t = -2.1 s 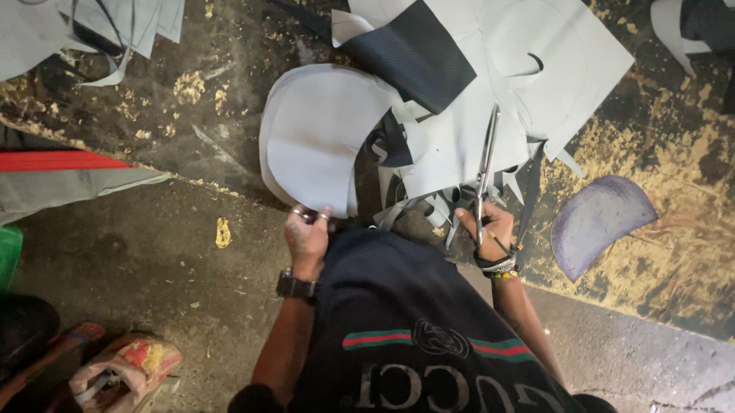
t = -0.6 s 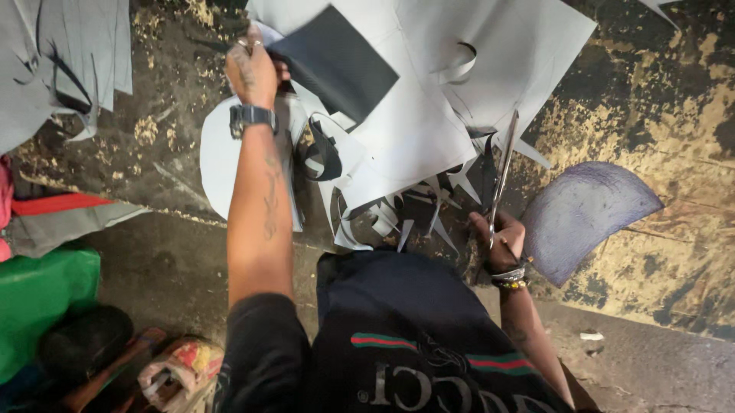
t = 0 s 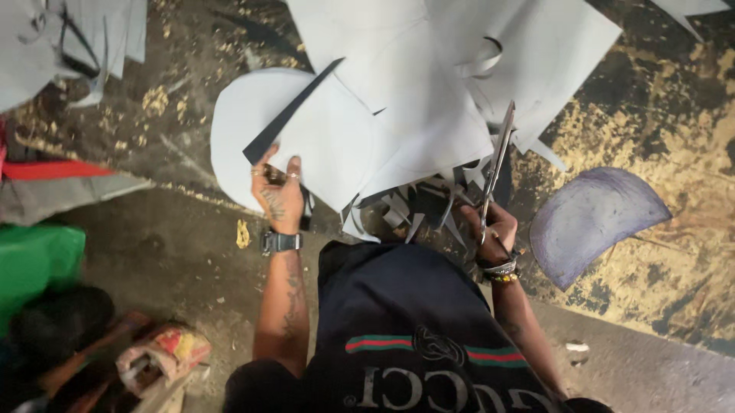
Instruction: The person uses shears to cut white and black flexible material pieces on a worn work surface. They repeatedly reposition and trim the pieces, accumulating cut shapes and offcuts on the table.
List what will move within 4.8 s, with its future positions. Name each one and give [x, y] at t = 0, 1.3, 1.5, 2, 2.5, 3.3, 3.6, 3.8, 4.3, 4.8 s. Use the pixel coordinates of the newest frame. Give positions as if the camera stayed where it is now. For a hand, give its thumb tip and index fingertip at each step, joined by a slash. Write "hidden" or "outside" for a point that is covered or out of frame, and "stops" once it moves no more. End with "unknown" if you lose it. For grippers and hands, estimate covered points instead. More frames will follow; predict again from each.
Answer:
large metal shears: [494, 178] [403, 194] [402, 194] [402, 194] [402, 187] [419, 186] [429, 184] [431, 183] [436, 181] [438, 186]
white piece with black backing: [325, 132] [373, 130] [370, 130] [370, 130] [375, 137] [392, 133] [401, 145] [404, 150] [375, 164] [376, 175]
left hand: [298, 160]/[283, 148] [382, 156]/[333, 129] [381, 157]/[335, 129] [381, 156]/[333, 129] [382, 158]/[336, 131] [384, 175]/[332, 140] [384, 186]/[346, 150] [375, 187]/[343, 155] [365, 187]/[316, 149] [350, 191]/[313, 135]
right hand: [464, 210]/[470, 218] [386, 248]/[389, 231] [387, 246]/[388, 229] [386, 245]/[394, 237] [381, 229]/[397, 235] [390, 223]/[398, 224] [398, 222]/[407, 224] [398, 223]/[407, 227] [403, 222]/[409, 221] [409, 230]/[415, 230]

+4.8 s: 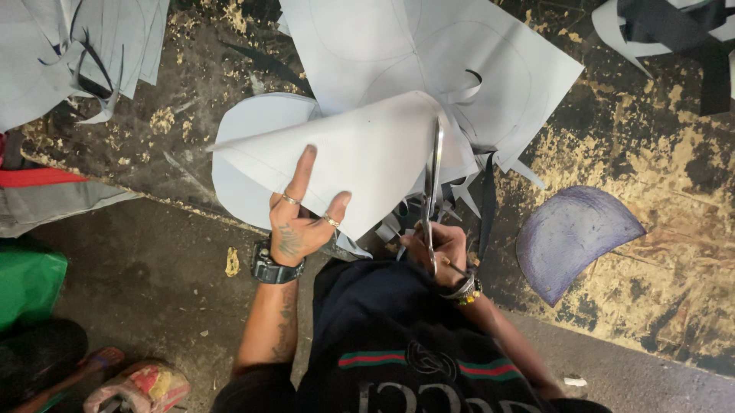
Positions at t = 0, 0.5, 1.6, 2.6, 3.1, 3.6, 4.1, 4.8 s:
large metal shears: [432, 195] [436, 196] [430, 207] [427, 204] [429, 207] [430, 217] [427, 218] [423, 218]
white piece with black backing: [356, 158] [351, 160] [348, 158] [350, 162] [339, 169] [330, 166] [344, 166] [347, 186]
left hand: [346, 196]/[309, 143] [335, 200]/[315, 140] [320, 192]/[317, 160] [327, 200]/[310, 150] [315, 204]/[311, 148] [311, 191]/[310, 157] [318, 193]/[320, 155] [325, 207]/[337, 171]
right hand: [407, 238]/[413, 238] [413, 246]/[424, 251] [411, 252]/[424, 259] [404, 248]/[416, 251] [416, 251]/[432, 253] [421, 254]/[434, 255] [419, 253]/[427, 249] [416, 250]/[424, 247]

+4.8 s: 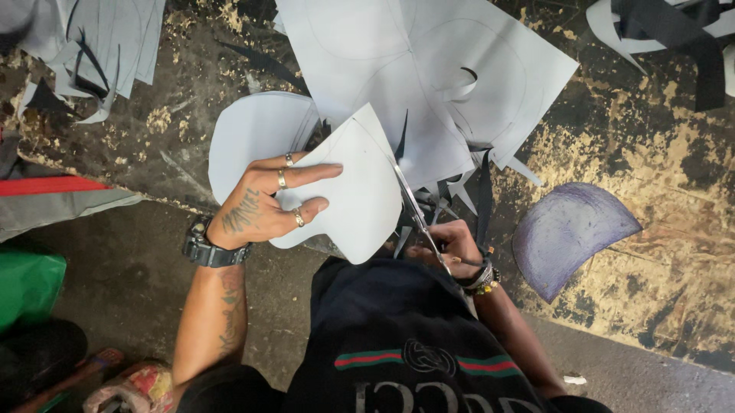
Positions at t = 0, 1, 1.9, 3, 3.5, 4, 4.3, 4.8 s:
large metal shears: [420, 220] [424, 209] [437, 203] [407, 208] [404, 204] [407, 197] [408, 196] [413, 194]
white piece with black backing: [347, 186] [337, 178] [347, 172] [343, 145] [342, 150] [344, 146] [348, 152] [357, 159]
left hand: [325, 206]/[337, 170] [309, 169]/[304, 150] [350, 191]/[344, 160] [378, 172]/[348, 131] [379, 175]/[351, 135] [377, 175]/[344, 137] [383, 178]/[344, 144] [391, 195]/[357, 162]
right hand: [413, 252]/[422, 250] [410, 241]/[425, 248] [420, 244]/[428, 249] [399, 256]/[405, 245] [392, 250]/[407, 249] [391, 244]/[402, 247] [389, 243]/[398, 242] [391, 240]/[396, 238]

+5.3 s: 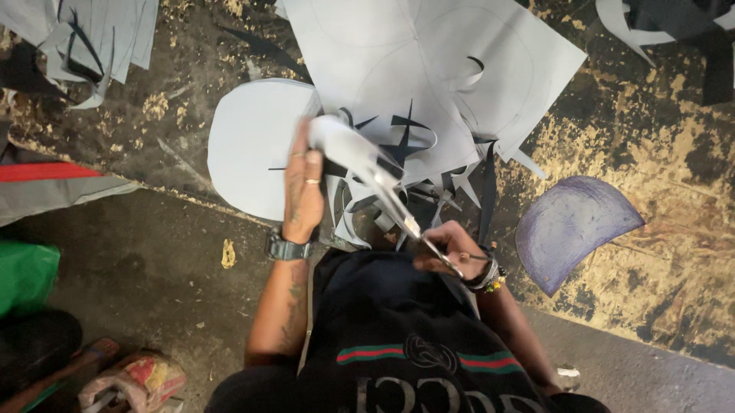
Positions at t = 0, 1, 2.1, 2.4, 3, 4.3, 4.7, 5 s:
large metal shears: [408, 220] [415, 224] [409, 192] [413, 188] [417, 191] [487, 167] [487, 172] [484, 173]
white piece with black backing: [354, 155] [349, 153] [371, 170] [377, 172] [386, 184] [266, 126] [276, 113] [283, 108]
large white sheet with traced outlines: [381, 75] [381, 75] [381, 75] [381, 75] [381, 75] [381, 75] [381, 75] [406, 30]
left hand: [314, 154]/[305, 125] [356, 180]/[341, 147] [383, 194]/[374, 169] [388, 196]/[381, 171] [400, 208]/[393, 185] [278, 136]/[237, 84] [280, 128]/[231, 71] [338, 106]/[313, 92]
right hand: [422, 265]/[424, 260] [418, 264]/[430, 262] [405, 250]/[407, 245] [414, 232]/[412, 238] [404, 228]/[399, 225] [455, 203]/[460, 210] [455, 205]/[459, 214] [453, 207]/[459, 217]

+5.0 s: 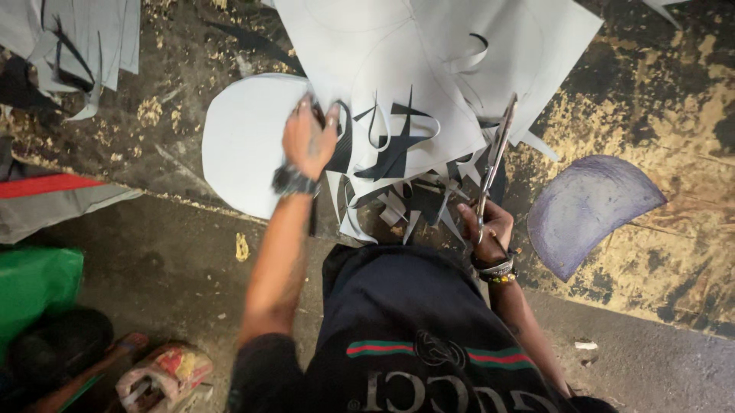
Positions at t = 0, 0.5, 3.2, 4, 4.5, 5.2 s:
large metal shears: [493, 170] [487, 179] [524, 185] [445, 233] [440, 213] [439, 214]
large white sheet with traced outlines: [379, 71] [381, 70] [393, 13] [393, 96] stops
left hand: [334, 109]/[308, 95] [339, 98]/[329, 81] outside [383, 162]/[362, 133] [387, 171]/[367, 138] [393, 171]/[368, 137]
right hand: [460, 207]/[467, 216] [462, 213]/[469, 224] [488, 214]/[490, 225] [474, 277]/[471, 274] [449, 253]/[463, 252] [448, 251]/[461, 254]

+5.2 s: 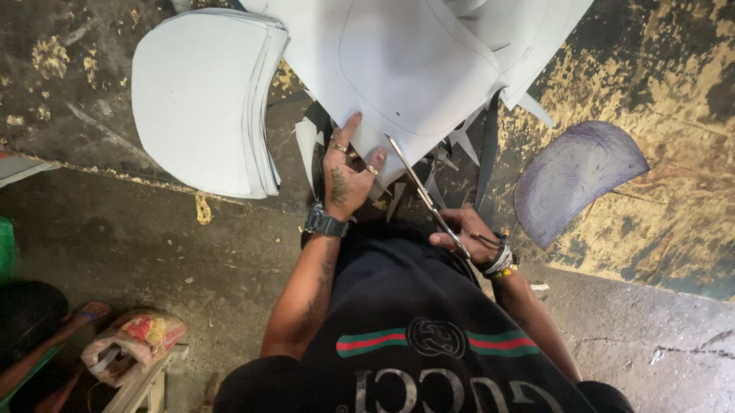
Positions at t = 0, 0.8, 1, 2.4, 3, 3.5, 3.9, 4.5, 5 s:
large metal shears: [425, 197] [425, 190] [425, 192] [420, 183] [417, 184] [416, 178] stops
left hand: [384, 152]/[359, 112] [385, 160]/[359, 110] [384, 155]/[363, 116] [383, 159]/[349, 106] [378, 152]/[344, 102] [372, 135]/[356, 104] [381, 153]/[350, 97] [377, 148]/[345, 94] [368, 135]/[351, 92]
right hand: [434, 238]/[444, 238] [426, 229]/[436, 223] [425, 228]/[434, 224] [420, 222]/[433, 217] [418, 219]/[428, 215] [421, 223]/[422, 211] [413, 218]/[423, 212] [412, 218]/[424, 214] [410, 216]/[415, 210]

